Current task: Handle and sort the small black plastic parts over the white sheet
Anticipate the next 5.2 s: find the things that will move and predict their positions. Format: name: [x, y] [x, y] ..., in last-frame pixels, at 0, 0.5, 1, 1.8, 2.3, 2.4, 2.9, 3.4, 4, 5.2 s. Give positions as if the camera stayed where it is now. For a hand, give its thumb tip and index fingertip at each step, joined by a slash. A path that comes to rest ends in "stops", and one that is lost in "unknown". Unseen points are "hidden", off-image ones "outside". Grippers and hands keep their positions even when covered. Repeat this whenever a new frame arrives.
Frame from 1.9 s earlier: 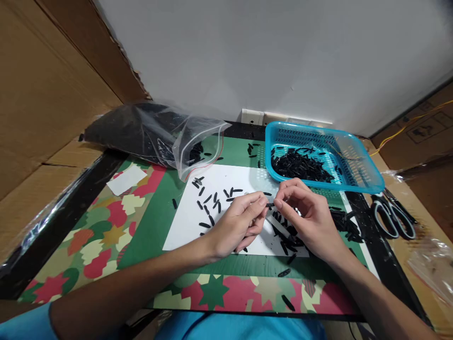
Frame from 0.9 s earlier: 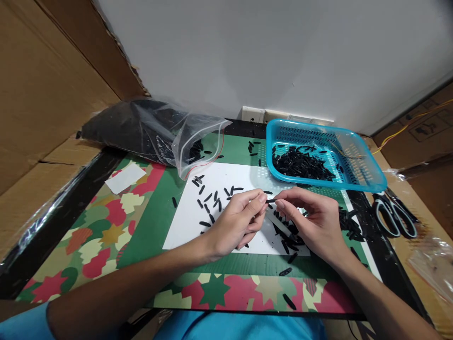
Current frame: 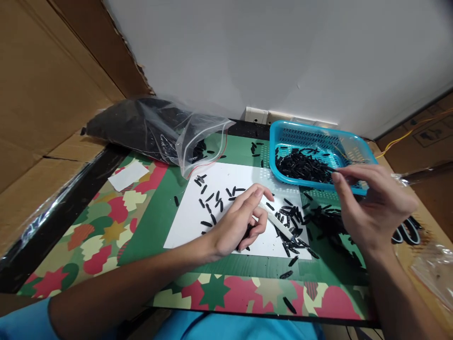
left hand: [265, 188]/[273, 204] [276, 200]/[269, 213] [263, 187]/[273, 200] [271, 196]/[275, 208] [275, 201]/[265, 216] [275, 200]/[265, 215] [274, 198]/[266, 212] [274, 200]/[270, 207] [262, 187]/[268, 205] [270, 193]/[269, 209]
right hand: [337, 175]/[336, 174] [289, 206]/[283, 207] [327, 179]/[327, 169] [274, 211]/[273, 218] [282, 200]/[281, 205] [280, 201]/[280, 206] [279, 201]/[277, 207] [281, 201]/[279, 202] [311, 188]/[309, 189] [281, 203]/[277, 208]

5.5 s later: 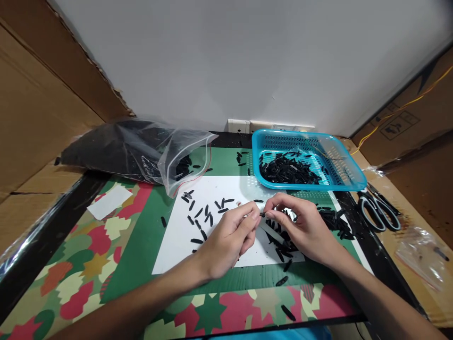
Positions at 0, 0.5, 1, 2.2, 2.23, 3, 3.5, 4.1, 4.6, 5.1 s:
left hand: [261, 210]/[252, 231] [258, 205]/[258, 226] [257, 205]/[257, 228] [233, 199]/[260, 201] [233, 200]/[260, 202] [242, 205]/[263, 205] [257, 208]/[259, 228] stops
right hand: [267, 209]/[266, 217] [268, 211]/[267, 217] [268, 211]/[266, 219] [300, 186]/[298, 182] [294, 193]/[291, 190] [256, 239]/[255, 249] [276, 216]/[270, 218] [276, 214]/[274, 218] [274, 213]/[270, 215] [272, 212]/[268, 215]

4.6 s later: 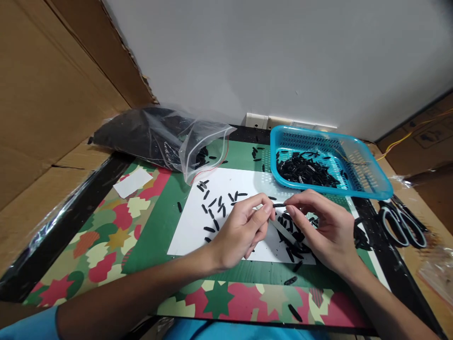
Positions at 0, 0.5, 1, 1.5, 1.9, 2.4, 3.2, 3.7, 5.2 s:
left hand: [275, 203]/[271, 220] [276, 203]/[272, 219] [275, 205]/[272, 216] [276, 207]/[274, 217] [278, 208]/[273, 217] [271, 199]/[273, 217] [277, 205]/[268, 225] [286, 210]/[276, 225] [265, 206]/[272, 209]
right hand: [290, 209]/[286, 211] [287, 208]/[283, 211] [288, 210]/[284, 209] [288, 211]/[284, 211] [287, 211]/[283, 212] [290, 210]/[287, 212] [282, 213]/[283, 214] [283, 212]/[286, 216] [256, 247]/[253, 251]

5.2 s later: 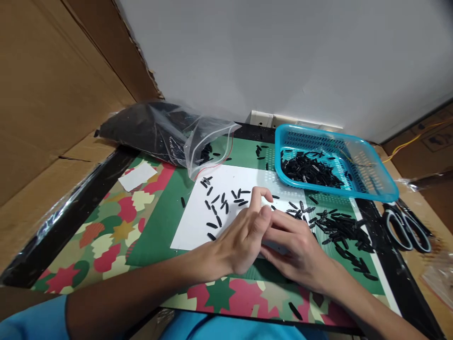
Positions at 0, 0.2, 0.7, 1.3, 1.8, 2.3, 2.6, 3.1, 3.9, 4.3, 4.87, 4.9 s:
left hand: [269, 203]/[276, 207] [266, 196]/[273, 205] [264, 195]/[273, 205] [258, 195]/[272, 209] [258, 192]/[275, 212] [278, 201]/[276, 220] [281, 202]/[275, 215] [277, 200]/[273, 214] [279, 207]/[276, 213] [278, 210]/[278, 217] [285, 213]/[279, 225] [285, 213]/[279, 225]
right hand: [259, 243]/[256, 248] [258, 239]/[251, 241] [256, 236]/[250, 236] [257, 231]/[250, 237] [264, 237]/[253, 245] [282, 211]/[287, 211] [285, 210]/[284, 203] [283, 208]/[283, 205] [286, 208]/[279, 206] [286, 208]/[278, 211] [289, 211]/[284, 223] [288, 210]/[285, 223]

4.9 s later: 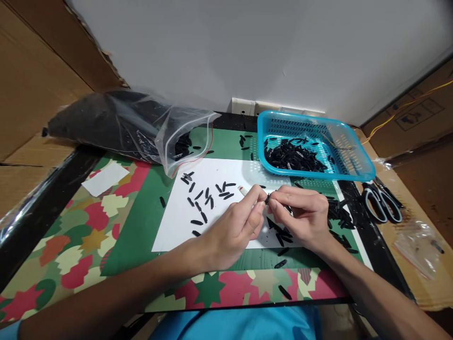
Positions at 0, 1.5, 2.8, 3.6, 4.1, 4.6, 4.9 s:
left hand: [268, 205]/[263, 217] [268, 201]/[261, 213] [264, 195]/[258, 209] [262, 194]/[258, 211] [264, 196]/[258, 214] [264, 195]/[256, 216] [263, 194]/[253, 216]
right hand: [271, 201]/[268, 215] [268, 200]/[259, 204] [276, 199]/[272, 211] [271, 199]/[268, 195] [270, 205]/[270, 200] [271, 202]/[265, 202] [272, 201]/[265, 200]

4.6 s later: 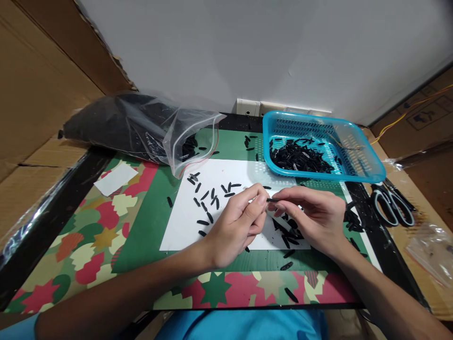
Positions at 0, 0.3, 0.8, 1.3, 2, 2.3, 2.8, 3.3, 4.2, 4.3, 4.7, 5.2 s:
left hand: [271, 195]/[263, 216] [270, 194]/[260, 216] [271, 195]/[260, 215] [273, 195]/[258, 217] [255, 181]/[263, 197] [251, 181]/[256, 192] [267, 191]/[262, 214] [269, 193]/[260, 218] [271, 202]/[266, 225] [272, 203]/[268, 224] [272, 207]/[265, 225] [267, 198]/[259, 219]
right hand: [277, 203]/[272, 202] [279, 202]/[271, 200] [280, 203]/[273, 203] [278, 204]/[274, 207] [263, 235]/[271, 239] [254, 243]/[249, 244] [279, 207]/[276, 211] [281, 205]/[276, 206] [276, 212]/[272, 222] [276, 212]/[271, 221] [275, 214]/[273, 228] [284, 204]/[282, 212]

